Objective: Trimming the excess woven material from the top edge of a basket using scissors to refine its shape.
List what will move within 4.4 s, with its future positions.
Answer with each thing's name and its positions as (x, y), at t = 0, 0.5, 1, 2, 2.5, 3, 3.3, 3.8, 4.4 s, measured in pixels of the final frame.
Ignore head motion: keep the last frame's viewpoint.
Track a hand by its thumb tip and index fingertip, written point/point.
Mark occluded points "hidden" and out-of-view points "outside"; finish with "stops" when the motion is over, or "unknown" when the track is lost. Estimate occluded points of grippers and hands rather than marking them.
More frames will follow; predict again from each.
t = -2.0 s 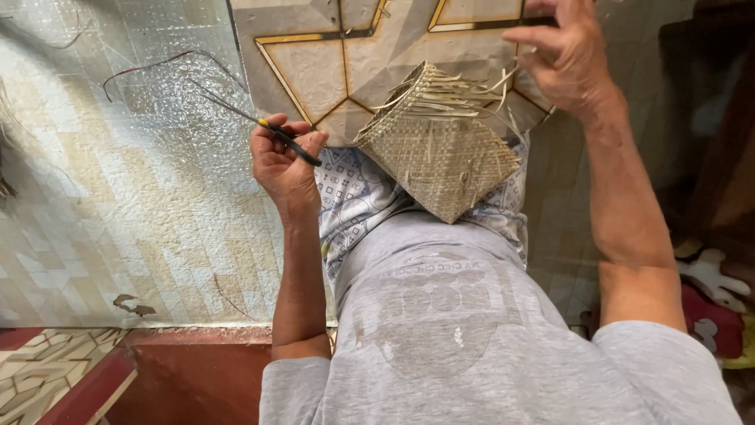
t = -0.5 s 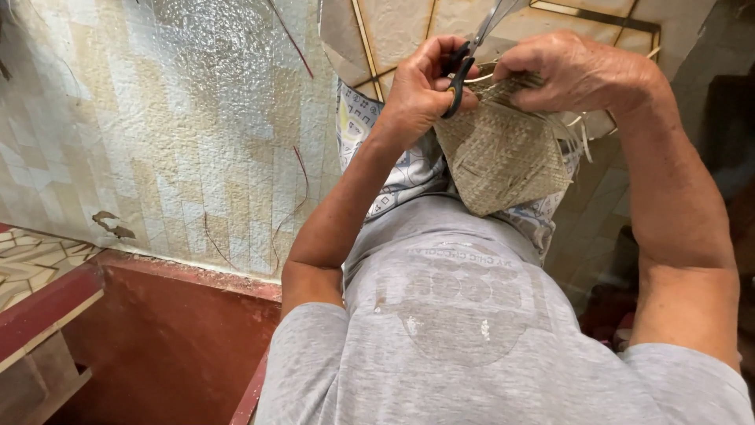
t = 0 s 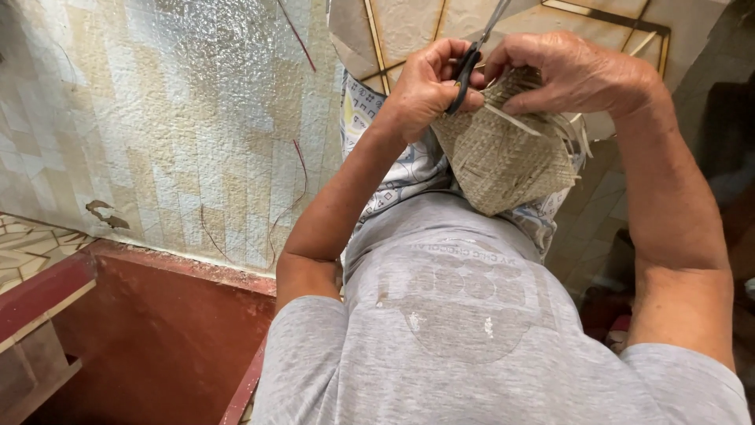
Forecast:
black-handled scissors: (475, 50) (468, 47) (458, 44) (470, 162) (472, 155) (474, 151) (474, 148) (418, 84) (429, 59)
left hand: (477, 101)/(477, 54) (475, 98)/(468, 52) (472, 91)/(461, 46) (446, 204)/(474, 194) (452, 195)/(476, 183) (453, 191)/(474, 177) (455, 187)/(477, 175) (457, 138)/(453, 100) (452, 108)/(440, 62)
right hand: (511, 114)/(490, 80) (506, 110)/(502, 100) (496, 109)/(486, 88) (527, 124)/(527, 109) (536, 128)/(534, 114) (531, 131)/(528, 115) (529, 127)/(527, 117) (523, 118)/(524, 107) (720, 16)/(705, 17)

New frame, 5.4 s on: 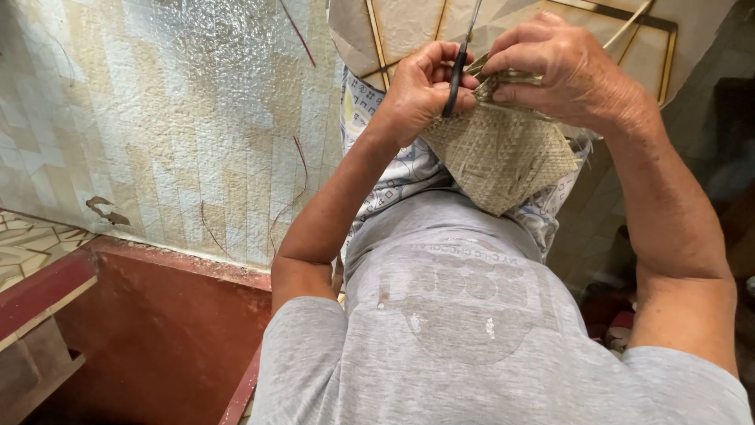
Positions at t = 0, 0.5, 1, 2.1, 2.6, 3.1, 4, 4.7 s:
black-handled scissors: (462, 52) (464, 47) (458, 50) (415, 56) (446, 97) (459, 149) (485, 149) (480, 143)
long pale straw strip: hidden hidden hidden (557, 68) (570, 47) (584, 25) (638, 70) (616, 46)
left hand: (474, 102)/(471, 56) (473, 96)/(470, 56) (470, 99)/(464, 55) (445, 104)/(431, 46) (447, 137)/(444, 83) (450, 193)/(473, 167) (465, 189)/(487, 176) (462, 179)/(482, 174)
right hand: (502, 96)/(490, 72) (496, 100)/(485, 83) (519, 115)/(514, 76) (498, 98)/(495, 89) (508, 109)/(507, 98) (540, 91)/(539, 84) (557, 119)/(551, 108) (547, 112)/(542, 101)

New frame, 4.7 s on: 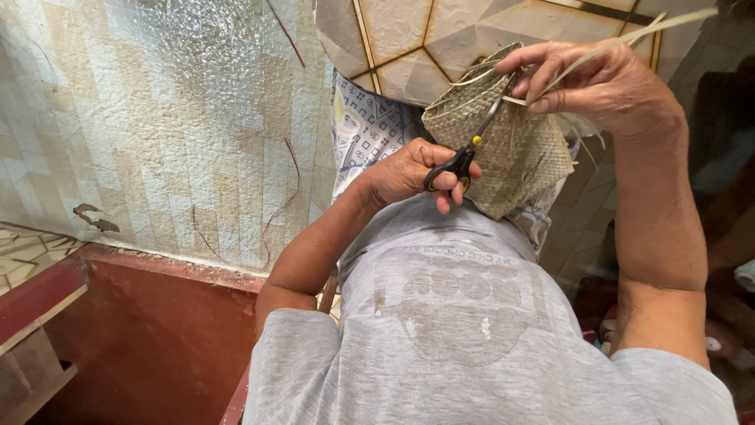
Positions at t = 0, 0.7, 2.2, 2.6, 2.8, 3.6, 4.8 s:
black-handled scissors: (473, 144) (414, 78) (459, 80) (466, 70) (467, 69) (424, 86) (432, 89)
long pale straw strip: (608, 46) (515, 112) (527, 166) (499, 98) (493, 98) hidden hidden
left hand: (455, 181)/(475, 174) (450, 131)/(432, 73) (486, 103)/(462, 50) (492, 109)/(467, 44) (492, 110)/(471, 45) (447, 137)/(429, 75) (459, 132)/(438, 79)
right hand: (539, 112)/(534, 101) (515, 119)/(506, 110) (504, 91)/(487, 114) (508, 101)/(506, 102) (499, 96)/(507, 103) (587, 9)/(589, 35) (549, 38)/(548, 56)

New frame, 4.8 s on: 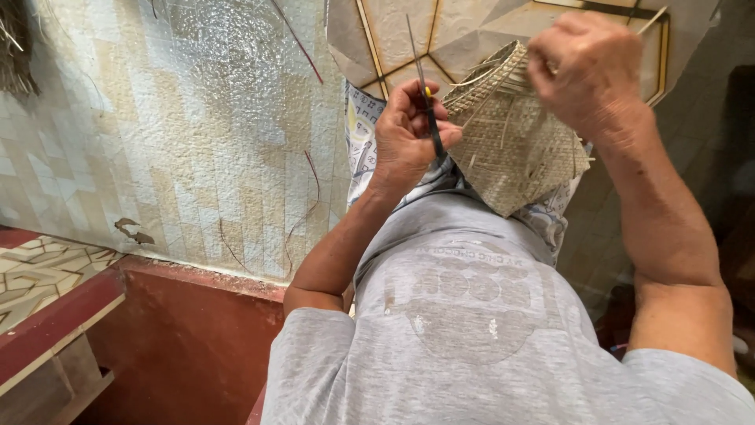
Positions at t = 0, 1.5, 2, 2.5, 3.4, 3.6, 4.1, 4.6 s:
black-handled scissors: (428, 97) (424, 103) (366, 93) (366, 91) (481, 52) (474, 48) (444, 41) (431, 121)
left hand: (456, 136)/(434, 87) (446, 137)/(429, 91) (407, 120)/(375, 83) (406, 111)/(367, 79) (482, 104)/(474, 46) (480, 100)/(473, 47) (464, 89)/(442, 37) (430, 162)/(448, 145)
right hand: (543, 41)/(542, 58) (527, 50)/(530, 70) unknown

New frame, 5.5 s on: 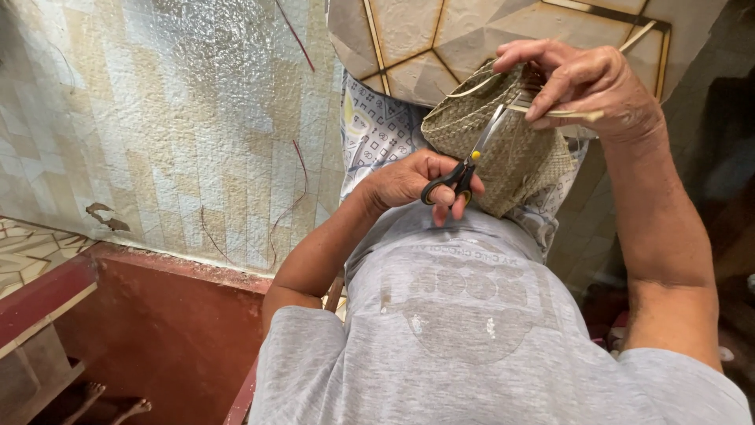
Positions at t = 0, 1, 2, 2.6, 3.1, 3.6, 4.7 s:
black-handled scissors: (473, 159) (473, 141) (373, 32) (343, 46) (412, 73) (383, 60) (468, 46)
pale straw strip: (557, 113) (547, 106) (471, 83) (396, 67) (461, 81) (496, 64) hidden
left hand: (452, 201)/(478, 191) (456, 184)/(472, 177) (434, 72)/(392, 23) (403, 77)/(367, 39) (458, 100)/(414, 50) (439, 102)/(406, 51) (469, 98)/(461, 39)
right hand: (544, 128)/(542, 110) (540, 123)/(535, 105) (522, 126)/(520, 124) (704, 18)/outside (474, 91)/(467, 86) (547, 42)/(541, 53) (515, 87)/(502, 70)

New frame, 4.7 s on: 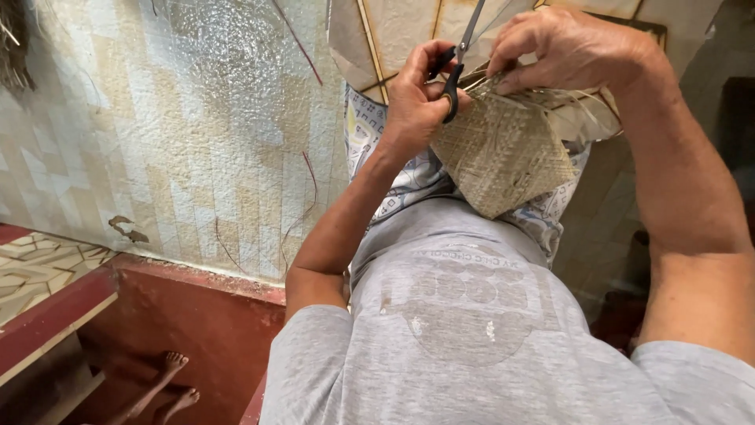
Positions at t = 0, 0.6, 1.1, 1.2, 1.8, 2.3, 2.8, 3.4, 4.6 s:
black-handled scissors: (460, 53) (469, 53) (460, 47) (435, 42) (451, 160) (474, 160) (477, 151) (473, 145) (472, 143)
curved pale straw strip: hidden hidden (462, 101) (452, 101) (581, 128) (584, 134) (577, 132) (564, 127) (582, 101)
left hand: (464, 103)/(452, 47) (476, 104)/(469, 49) (474, 97)/(461, 51) (455, 93)/(434, 45) (437, 202)/(468, 181) (456, 197)/(483, 188) (460, 186)/(484, 177) (455, 175)/(479, 170) (456, 175)/(476, 173)
right hand: (508, 90)/(495, 74) (515, 102)/(498, 85) (500, 115)/(484, 86) (497, 111)/(489, 90) (532, 99)/(497, 72) (537, 107)/(495, 63) (523, 106)/(484, 61) (514, 101)/(479, 53) (524, 90)/(520, 98)

